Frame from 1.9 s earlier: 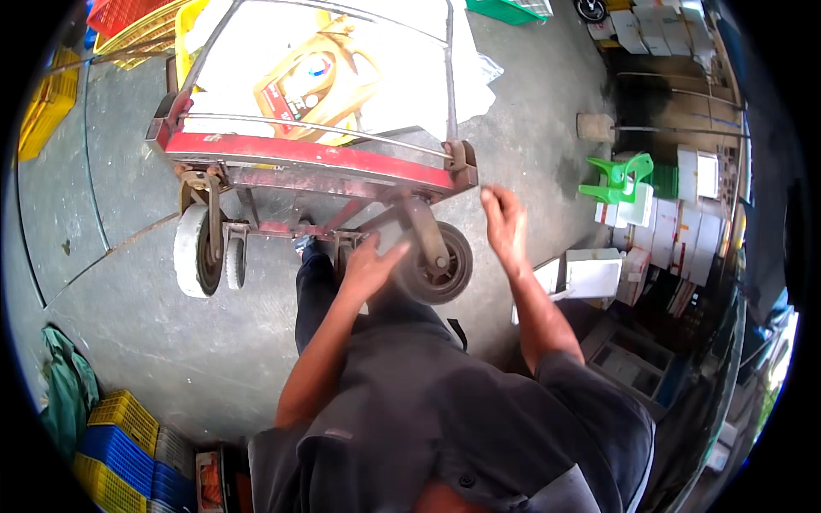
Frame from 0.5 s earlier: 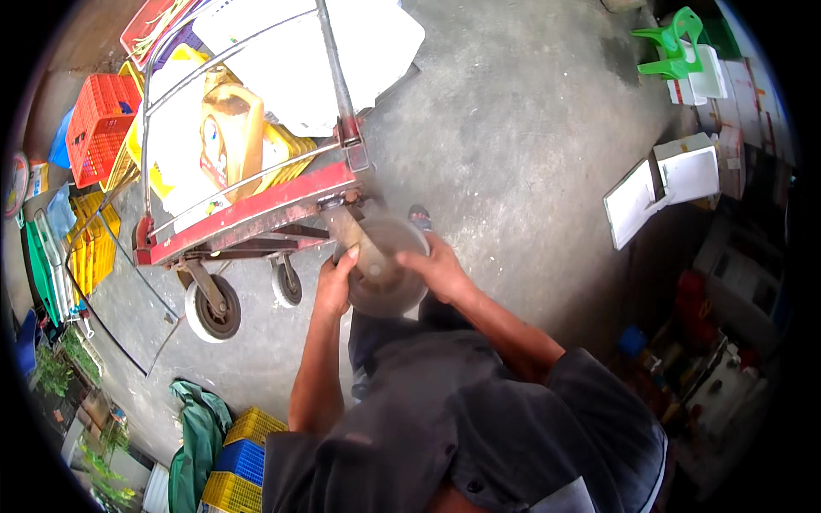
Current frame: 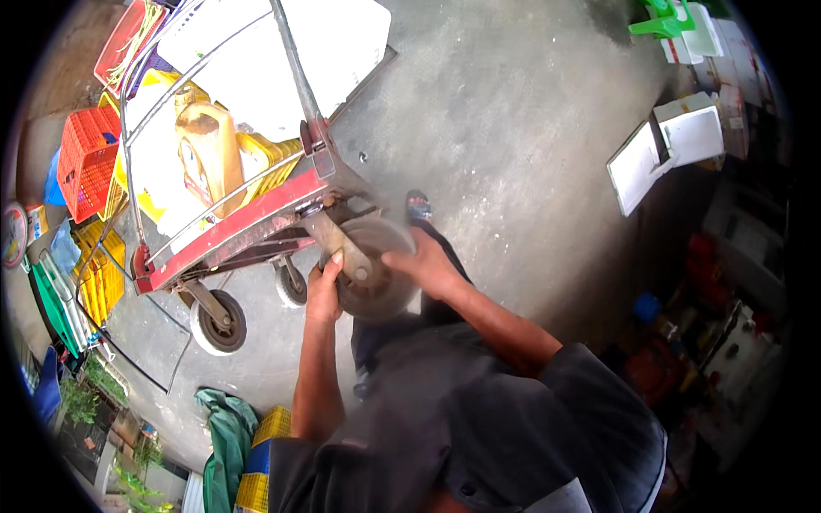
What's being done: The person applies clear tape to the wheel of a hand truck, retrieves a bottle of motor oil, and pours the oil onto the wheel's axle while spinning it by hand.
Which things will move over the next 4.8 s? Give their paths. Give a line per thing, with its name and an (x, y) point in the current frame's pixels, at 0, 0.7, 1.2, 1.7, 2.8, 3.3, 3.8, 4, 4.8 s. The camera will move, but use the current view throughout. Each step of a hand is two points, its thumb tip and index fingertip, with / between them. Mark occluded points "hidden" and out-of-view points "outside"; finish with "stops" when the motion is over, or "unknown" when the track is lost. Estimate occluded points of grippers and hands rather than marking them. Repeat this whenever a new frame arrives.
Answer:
white plastic bag: (321, 71) (321, 71) (321, 71) (373, 100) (410, 91) (339, 79) (368, 69) (368, 82) (438, 178)
white perforated crate lid: (282, 51) (282, 51) (282, 51) (282, 51) (282, 51) (282, 51) (282, 51) (282, 39) (279, 21)
left hand: (338, 255)/(347, 248) (344, 257)/(350, 250) (351, 257)/(352, 250) (364, 257)/(361, 247) (344, 254)/(341, 249) (381, 255)/(358, 255) (343, 114)/(342, 123) (355, 105)/(357, 111) (498, 258)/(503, 263)
right hand: (388, 258)/(393, 239) (393, 261)/(398, 240) (363, 88)/(372, 66) (415, 124)/(416, 116) (488, 82)/(489, 65) (330, 81)/(320, 69) (354, 47)/(352, 39) (349, 61)/(346, 46) (347, 31)/(341, 22)

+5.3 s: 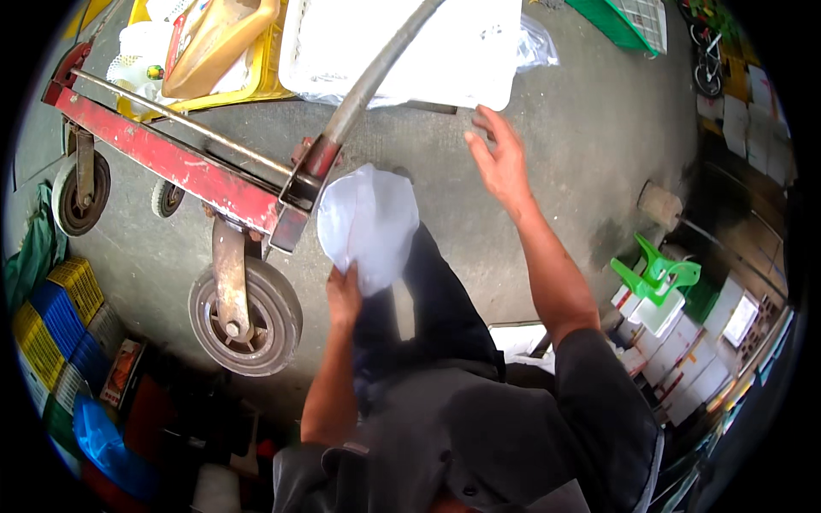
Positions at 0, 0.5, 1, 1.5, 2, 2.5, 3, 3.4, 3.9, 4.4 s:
red metal hand truck: (180, 167) (180, 167) (180, 167) (157, 156) (168, 140) stops
white plastic bag: (368, 224) (340, 182) stops
left hand: (353, 264)/(349, 261) (353, 248)/(338, 238) (263, 339)/(268, 333) (203, 313)/(203, 293) (212, 289)/(210, 275) (209, 295)/(212, 280) (201, 284)/(208, 267) (203, 277)/(207, 263) (202, 285)/(211, 274) (237, 264)/(232, 247)
right hand: (468, 137)/(479, 110) (445, 285)/(451, 271) (483, 215)/(487, 204) (400, 99)/(412, 68) (332, 102)/(352, 63) (331, 121)/(342, 91) (327, 101)/(332, 78) (322, 100)/(333, 74) (365, 212)/(369, 190) (294, 292)/(290, 265)

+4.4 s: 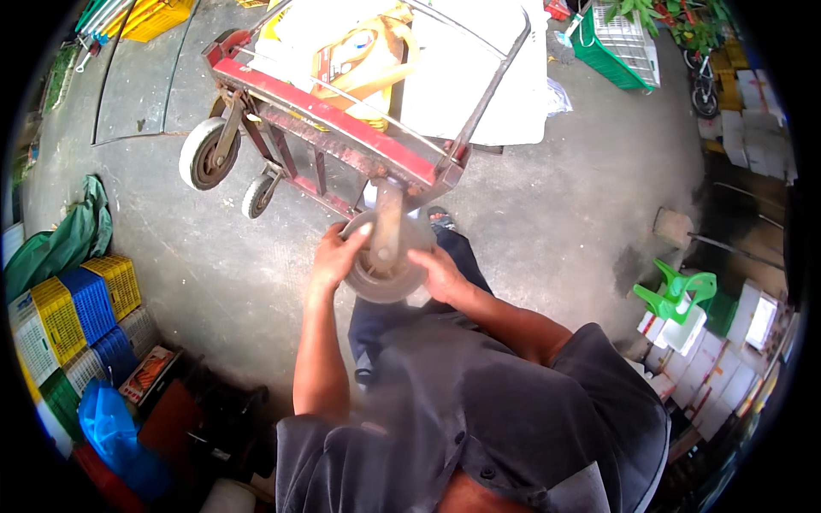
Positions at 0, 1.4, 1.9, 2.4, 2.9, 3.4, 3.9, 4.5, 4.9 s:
red metal hand truck: (327, 128) (339, 127) (337, 127) (339, 131) (337, 128) (368, 132) (391, 133) stops
left hand: (366, 230)/(350, 228) (382, 236)/(369, 230) (381, 237)/(366, 234) (383, 241)/(363, 233) (380, 237)/(366, 229) (347, 232)/(384, 225) (412, 218)/(434, 213) stops
right hand: (410, 252)/(401, 241) (413, 257)/(408, 245) (412, 263)/(408, 246) (413, 265)/(408, 248) (414, 257)/(415, 242) (425, 231)/(433, 230) (446, 225)/(450, 227) stops

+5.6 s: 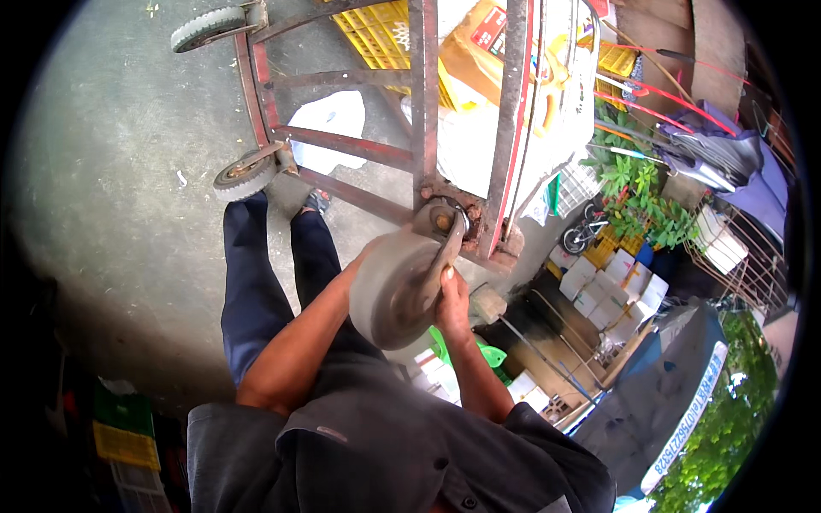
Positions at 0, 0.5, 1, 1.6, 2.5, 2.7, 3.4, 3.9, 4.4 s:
red metal hand truck: (430, 113) (435, 110) (433, 101) (434, 87) (383, 78) (360, 75) (351, 100) (352, 106) (440, 126)
left hand: (410, 234)/(430, 245) (415, 236)/(433, 246) (435, 229)/(412, 237) (419, 236)/(373, 221) (374, 245)/(356, 217) (355, 260)/(342, 212) (335, 273)/(323, 231) (310, 278)/(304, 221) (389, 242)/(369, 207)
right hand: (447, 268)/(427, 264) (450, 267)/(431, 265) (443, 258)/(420, 251) (385, 243)/(359, 227) (290, 238)/(281, 222) (282, 246)/(277, 244) (321, 273)/(305, 262) (349, 278)/(329, 253) (378, 246)/(371, 228)

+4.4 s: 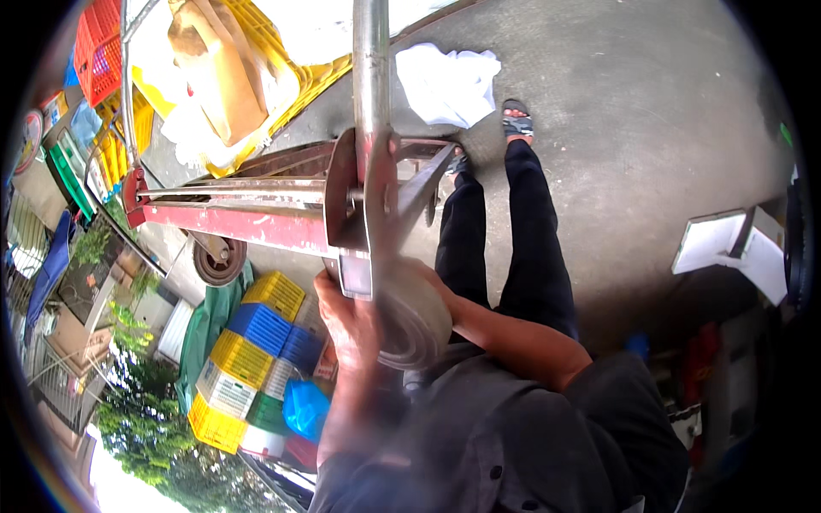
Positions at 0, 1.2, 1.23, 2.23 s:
red metal hand truck: (269, 218) (256, 195) stops
left hand: (366, 277)/(341, 266) (352, 249)/(377, 229) (351, 249)/(377, 230) (362, 265)/(387, 236)
right hand: (395, 264)/(365, 267) (407, 298)/(406, 258) (406, 300)/(407, 259) (419, 302)/(419, 262)

